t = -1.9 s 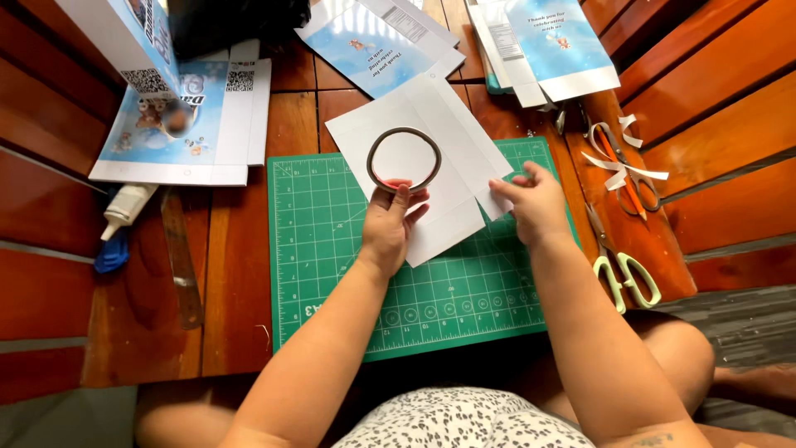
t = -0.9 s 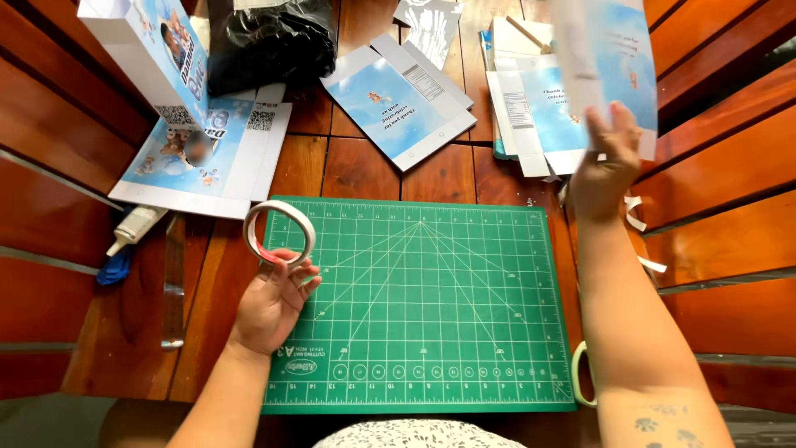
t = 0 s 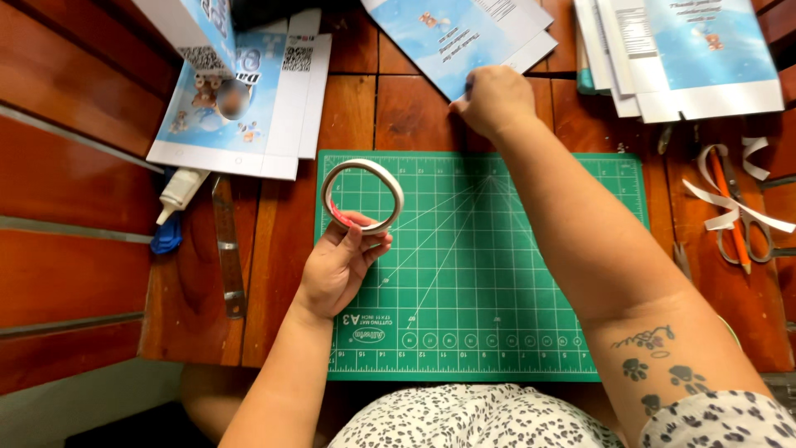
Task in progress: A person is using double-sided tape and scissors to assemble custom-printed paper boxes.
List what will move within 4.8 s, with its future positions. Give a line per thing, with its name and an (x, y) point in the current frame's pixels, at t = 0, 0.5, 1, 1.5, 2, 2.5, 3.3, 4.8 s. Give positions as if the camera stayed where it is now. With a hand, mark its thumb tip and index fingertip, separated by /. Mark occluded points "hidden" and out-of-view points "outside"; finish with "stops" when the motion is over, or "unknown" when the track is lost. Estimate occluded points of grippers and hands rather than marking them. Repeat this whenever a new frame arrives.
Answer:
roll of double-sided tape: (363, 195) (362, 193) (363, 194) (356, 197) (367, 222) (353, 200) (471, 227) (504, 245)
blue printed paper box template: (458, 27) (456, 39) (458, 20) (522, 265) (500, 260) (506, 237) (476, 207) (476, 207)
left hand: (353, 227)/(368, 225) (355, 225)/(370, 222) (355, 225)/(371, 222) (349, 230)/(361, 226) (360, 250)/(368, 250) (353, 235)/(364, 231) (459, 255)/(477, 260) (487, 276)/(477, 258)
right hand: (450, 107)/(471, 103) (464, 120)/(481, 110) (495, 63)/(478, 59) (421, 303)/(406, 281) (588, 221)/(604, 189) (617, 237)/(613, 227) (492, 281)/(493, 239) (493, 279)/(490, 243)

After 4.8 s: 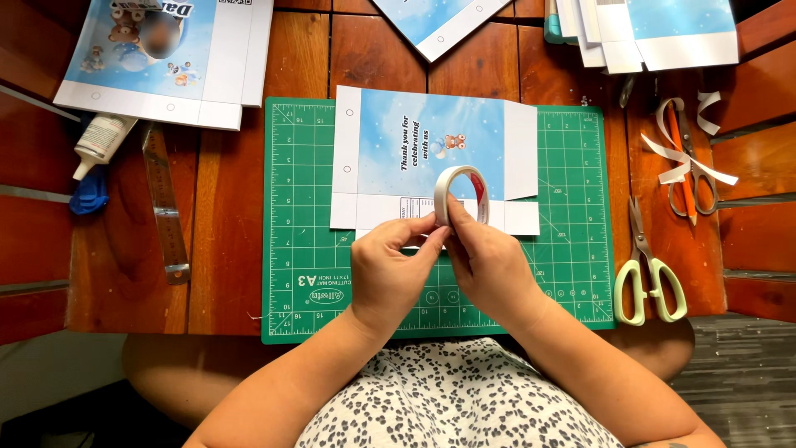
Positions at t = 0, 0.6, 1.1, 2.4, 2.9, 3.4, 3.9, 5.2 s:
roll of double-sided tape: (461, 199) (454, 206) (514, 237) (444, 259) (443, 258) (443, 255) (442, 255) (534, 257)
left hand: (443, 231)/(434, 213) (442, 229)/(438, 228) (348, 211)/(361, 184) (360, 228)/(370, 214) (359, 228)/(369, 214) (363, 228)/(368, 214) (365, 224)/(366, 216) (376, 240)/(372, 212)
right hand: (451, 236)/(447, 197) (458, 233)/(460, 188) (522, 255)/(511, 248) (392, 234)/(399, 235) (392, 234)/(399, 234) (391, 234)/(396, 234) (391, 235)/(396, 236) (499, 237)/(498, 243)

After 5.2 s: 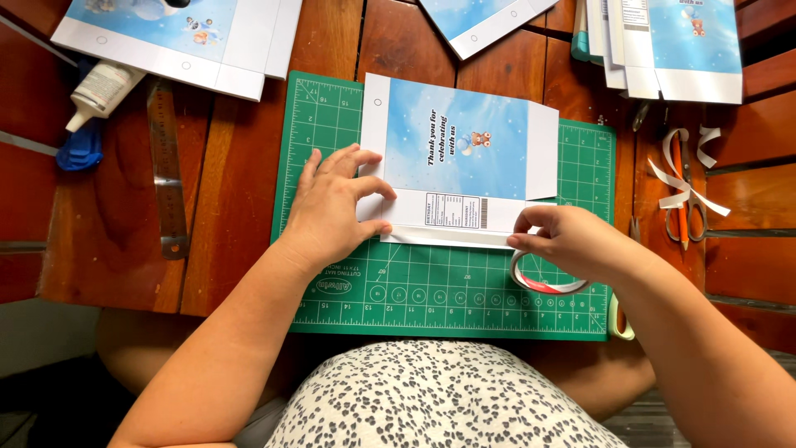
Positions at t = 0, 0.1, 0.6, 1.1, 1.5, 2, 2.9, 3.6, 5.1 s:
roll of double-sided tape: (550, 264) (553, 267) (550, 271) (548, 272) (548, 272) (549, 272) (547, 275) (551, 274) (579, 271)
left hand: (391, 231)/(389, 202) (391, 229)/(390, 202) (390, 229)/(389, 202) (390, 228)/(391, 200) (391, 229)/(390, 201) (391, 229)/(390, 201) (442, 238)/(428, 204) (492, 237)/(480, 210) (519, 238)/(495, 196)
right hand: (517, 241)/(513, 246) (514, 240)/(517, 246) (508, 235)/(514, 243) (507, 232)/(513, 240) (507, 230)/(513, 240) (507, 231)/(514, 239) (507, 227)/(515, 238) (524, 232)/(514, 239) (551, 230)/(553, 250)

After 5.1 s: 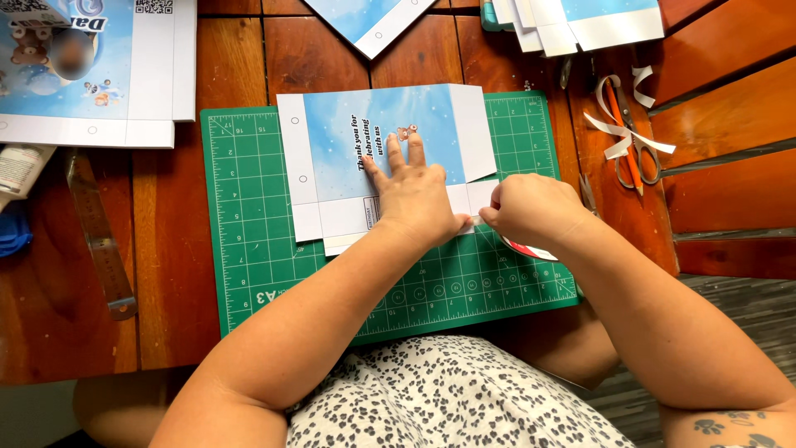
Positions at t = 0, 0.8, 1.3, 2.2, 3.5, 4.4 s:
roll of double-sided tape: (529, 243) (514, 210) (507, 185) (507, 184) (504, 179) (489, 187)
scissors with light green handles: (587, 199) (587, 199) (601, 246) (516, 276) (510, 270) (521, 271)
left hand: (466, 222)/(435, 186) (480, 221)/(482, 204) (476, 212)/(470, 209) (480, 211)/(476, 209) (482, 204)/(477, 203) (473, 212)/(466, 203)
right hand: (493, 208)/(500, 227) (506, 217)/(502, 177) (595, 275)/(606, 241) (488, 312)/(518, 270) (483, 302)/(513, 264) (511, 300)/(524, 266)

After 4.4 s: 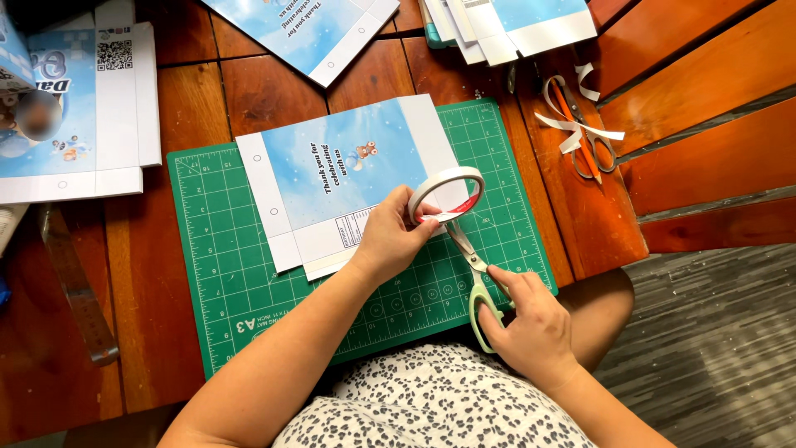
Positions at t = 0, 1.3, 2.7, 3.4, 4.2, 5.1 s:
roll of double-sided tape: (446, 197) (447, 192) (448, 186) (429, 168) (301, 149) (290, 147)
scissors with light green handles: (479, 274) (485, 261) (467, 269) (553, 231) (534, 227) (534, 227)
left hand: (435, 222)/(427, 215) (432, 213)/(425, 210) (440, 216)/(435, 212) (429, 201)/(414, 199) (307, 179)/(296, 180) (297, 175)/(289, 178)
right hand: (483, 303)/(491, 269) (499, 290)/(495, 255) (466, 300)/(477, 260) (546, 246)/(561, 217) (437, 249)/(442, 216) (357, 230)/(355, 209)

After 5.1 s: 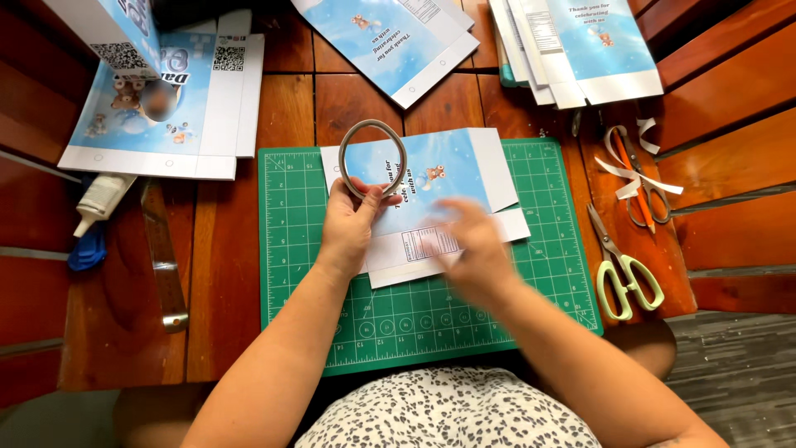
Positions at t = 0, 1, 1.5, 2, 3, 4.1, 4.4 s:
roll of double-sided tape: (372, 161) (376, 162) (238, 128) (324, 157) (462, 225) (441, 270) (438, 272)
blue printed paper box template: (425, 203) (424, 199) (419, 178) (414, 161) stops
left hand: (375, 187)/(365, 188) (378, 187)/(366, 189) (253, 168)/(245, 170) (327, 187)/(319, 190) (455, 250)/(450, 248) (373, 243)/(370, 238) (375, 237)/(372, 237)
right hand: (422, 245)/(423, 226) (498, 156)/(499, 155) (509, 225)/(511, 208) (441, 289)/(439, 297) (456, 260)/(454, 239) (398, 245)/(400, 248) (393, 249)/(399, 251)

